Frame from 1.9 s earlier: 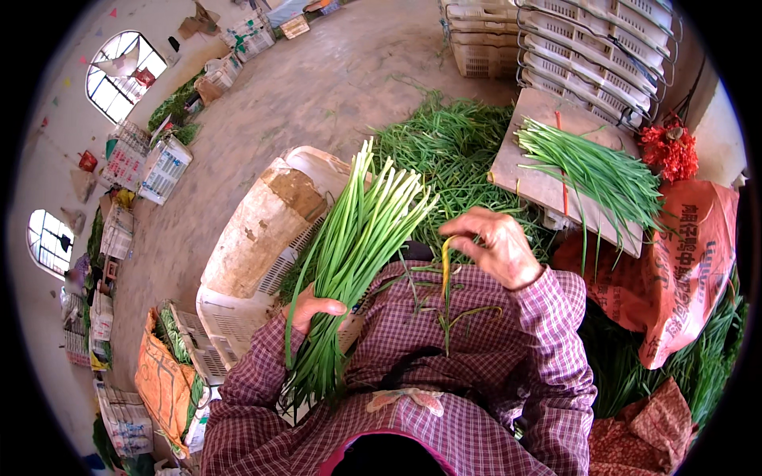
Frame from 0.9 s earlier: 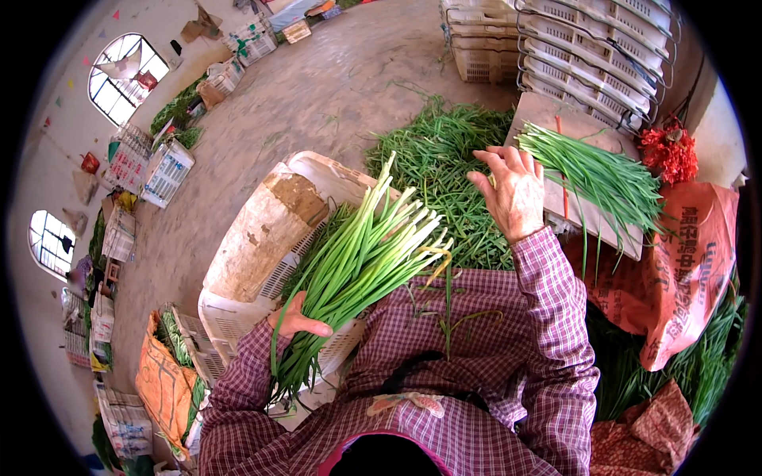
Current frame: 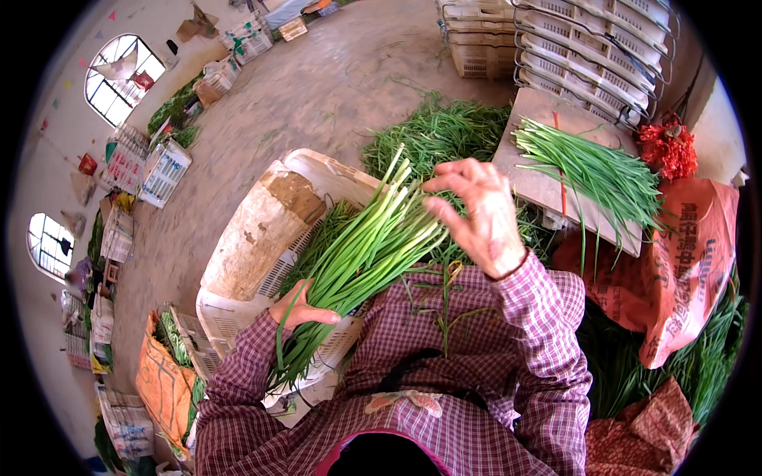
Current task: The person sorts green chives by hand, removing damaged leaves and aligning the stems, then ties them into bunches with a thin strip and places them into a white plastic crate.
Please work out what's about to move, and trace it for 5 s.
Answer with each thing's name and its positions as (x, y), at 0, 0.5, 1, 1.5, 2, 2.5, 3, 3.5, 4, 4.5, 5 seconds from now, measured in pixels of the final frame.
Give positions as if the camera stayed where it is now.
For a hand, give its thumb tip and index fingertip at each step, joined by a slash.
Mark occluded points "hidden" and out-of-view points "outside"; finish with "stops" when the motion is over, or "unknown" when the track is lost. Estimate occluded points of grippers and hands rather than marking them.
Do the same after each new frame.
bunch of long green chives: (361, 256) (366, 236) (359, 245) (360, 253) (358, 260) (361, 277) (358, 275) (357, 278) (359, 281) (352, 281) (350, 272)
left hand: (338, 321)/(343, 281) (327, 284)/(328, 246) (297, 277)/(329, 237) (303, 281)/(337, 242) (301, 281)/(339, 248) (308, 280)/(351, 258) (305, 277)/(345, 257) (304, 276)/(344, 259) (306, 275)/(348, 262) (305, 274)/(345, 261) (289, 278)/(332, 256)
right hand: (433, 205)/(435, 189) (464, 187)/(466, 188) (438, 189)/(446, 181) (415, 233)/(422, 220) (524, 160)/(514, 161) (405, 232)/(413, 227) (424, 246)/(420, 228) (495, 195)/(498, 191) (421, 226)/(421, 225) (426, 253)/(417, 244) (493, 192)/(496, 193)

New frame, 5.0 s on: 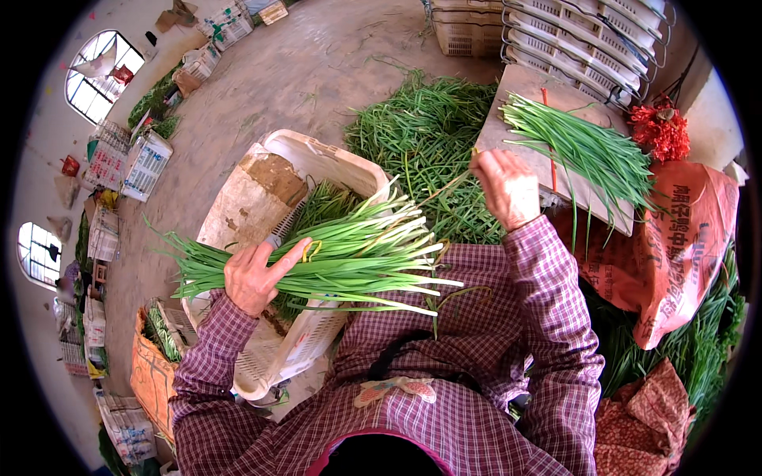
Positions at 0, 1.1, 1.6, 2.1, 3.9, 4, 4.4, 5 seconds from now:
bunch of long green chives: (331, 256) (327, 214) (335, 238) (329, 244) (446, 211) (444, 211) (399, 253) (390, 288)
left hand: (269, 266)/(310, 240) (292, 280)/(297, 252) (303, 306)/(313, 273) (303, 312)/(314, 271) (327, 210)/(334, 185) (335, 207)/(342, 181) (316, 178)/(368, 154) (355, 232)/(393, 188)
right hand: (478, 168)/(481, 168) (470, 177)/(465, 163) (423, 168)/(413, 157) (466, 149)/(461, 143) (454, 212)/(417, 213) (454, 215)/(417, 215) (401, 283)/(376, 267) (416, 185)/(413, 135)

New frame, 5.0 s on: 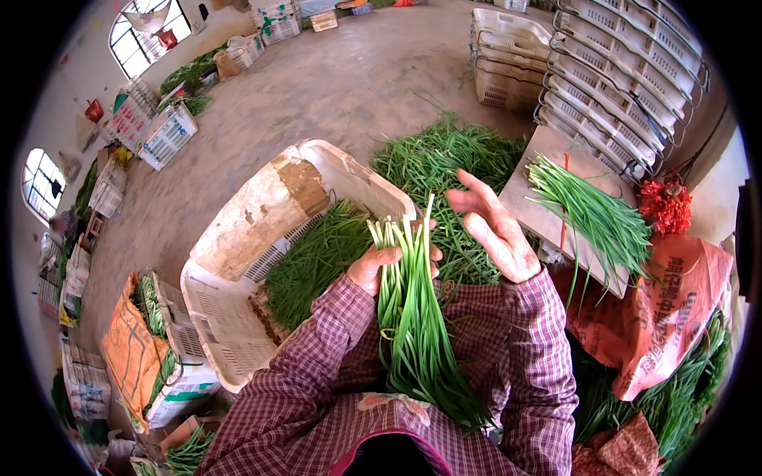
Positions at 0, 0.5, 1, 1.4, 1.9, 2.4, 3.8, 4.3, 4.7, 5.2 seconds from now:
bunch of long green chives: (413, 309) (413, 328) (401, 317) (398, 316) (395, 320) (394, 321) (302, 203) (264, 233) (272, 249) (330, 253)
left hand: (397, 253)/(431, 221) (397, 269)/(425, 243) (389, 256)/(415, 230) (382, 256)/(403, 225) (376, 255)/(391, 233) (379, 262)/(401, 239) (209, 109)/(214, 114) (178, 137)/(184, 139) (212, 152)/(216, 146) (363, 188)/(369, 174)
right hand: (463, 224)/(463, 180) (381, 254)/(370, 243) (406, 271)/(425, 228) (407, 253)/(409, 234) (490, 154)/(482, 155) (428, 191)/(426, 171) (505, 201)/(493, 184) (489, 264)/(476, 235) (442, 293)/(439, 287) (426, 214)/(424, 201)

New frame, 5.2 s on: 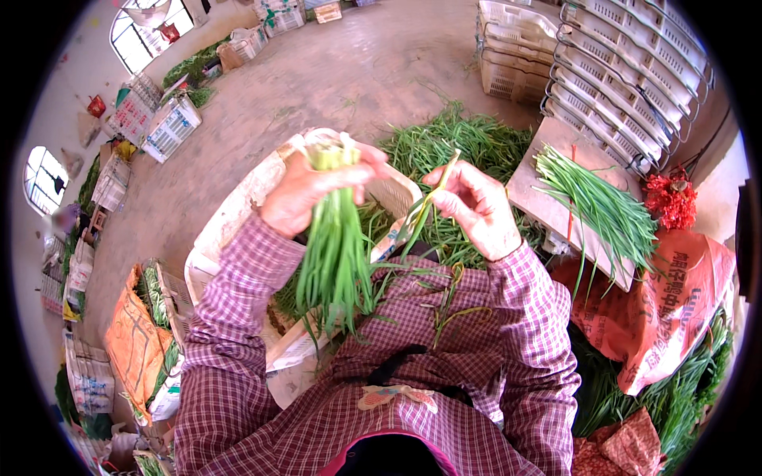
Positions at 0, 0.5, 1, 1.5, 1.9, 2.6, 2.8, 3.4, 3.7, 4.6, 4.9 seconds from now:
bunch of long green chives: (335, 238) (355, 240) (315, 223) (248, 156) (289, 187) (372, 282) (376, 274) (376, 271) (377, 271) (375, 274) (379, 280)
left hand: (368, 173)/(374, 159) (401, 186)/(404, 172) (319, 146)/(330, 142) (160, 69)/(166, 71) (404, 210)/(405, 202) (480, 347)/(483, 340) (481, 355)/(483, 347) (480, 365)/(481, 360) (477, 366)/(478, 362) (463, 362)/(461, 360) (456, 354)/(454, 353)
right hand: (431, 199)/(430, 186) (408, 189)/(404, 172) (518, 141)/(511, 136) (496, 206)/(498, 190) (491, 208)/(488, 187) (413, 305)/(410, 299) (363, 315)/(367, 310) (360, 311)/(365, 307) (356, 313)/(361, 305) (394, 301)/(391, 304) (447, 221)/(451, 205)

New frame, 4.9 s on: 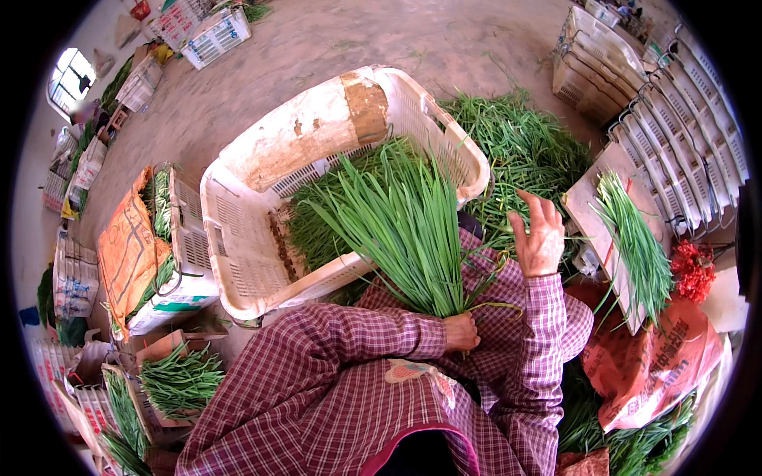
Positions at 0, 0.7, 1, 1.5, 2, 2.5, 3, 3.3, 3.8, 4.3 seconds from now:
bunch of long green chives: (411, 240) (397, 241) (416, 240) (419, 228) (426, 226) (429, 221) (379, 226) (433, 236) (427, 94) (626, 118)
left hand: (465, 339)/(464, 337) (477, 351)/(474, 346) (469, 348)/(465, 341) (471, 348)/(464, 342) (470, 342)/(464, 337) (466, 338)/(461, 334) (466, 353)/(464, 347) (499, 284)/(499, 272) outside unknown
right hand: (516, 207)/(525, 193) (411, 199)/(417, 194) (470, 153)/(471, 156) (367, 239)/(360, 234) (357, 224)/(348, 213) (354, 221)/(352, 217) (399, 140)/(405, 142) (562, 176)/(574, 154) (572, 162)/(609, 106) (588, 128)/(673, 78)

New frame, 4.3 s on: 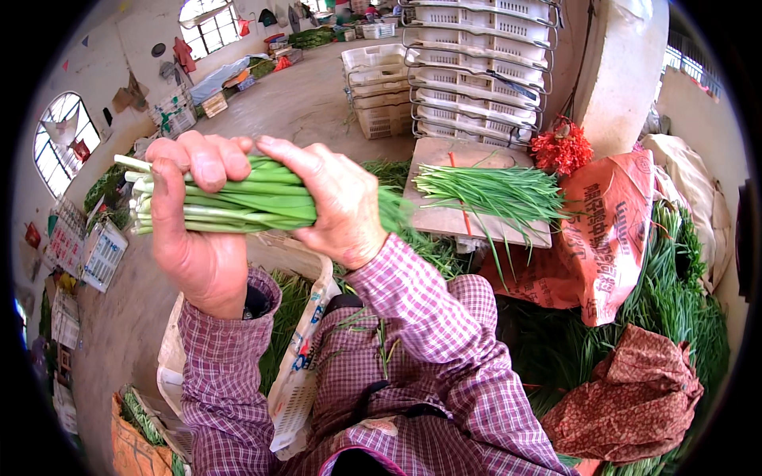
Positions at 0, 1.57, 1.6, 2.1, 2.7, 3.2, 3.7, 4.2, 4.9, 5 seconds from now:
bunch of long green chives: (268, 196) (432, 191) stops
handful of untrimmed green chives: hidden hidden hidden hidden (285, 322) (286, 319) (271, 330) (271, 322) (282, 323) (278, 326)
left hand: (154, 163)/(186, 176) (260, 401)/(261, 404) (260, 400)/(262, 403) (281, 316)/(268, 309) (319, 304)/(292, 281) (305, 298)/(293, 291) (256, 319)/(248, 311) (273, 313)/(248, 297) (262, 296)/(274, 297) (263, 297)/(274, 295)
right hand: (280, 210)/(270, 136) (457, 168)/(452, 145) (448, 168)/(442, 145) (303, 273)/(302, 256) (305, 270)/(305, 264) (308, 271)/(306, 266) (273, 292)/(269, 277) (249, 318)/(260, 293) (259, 300)/(265, 296) (257, 303)/(263, 294)

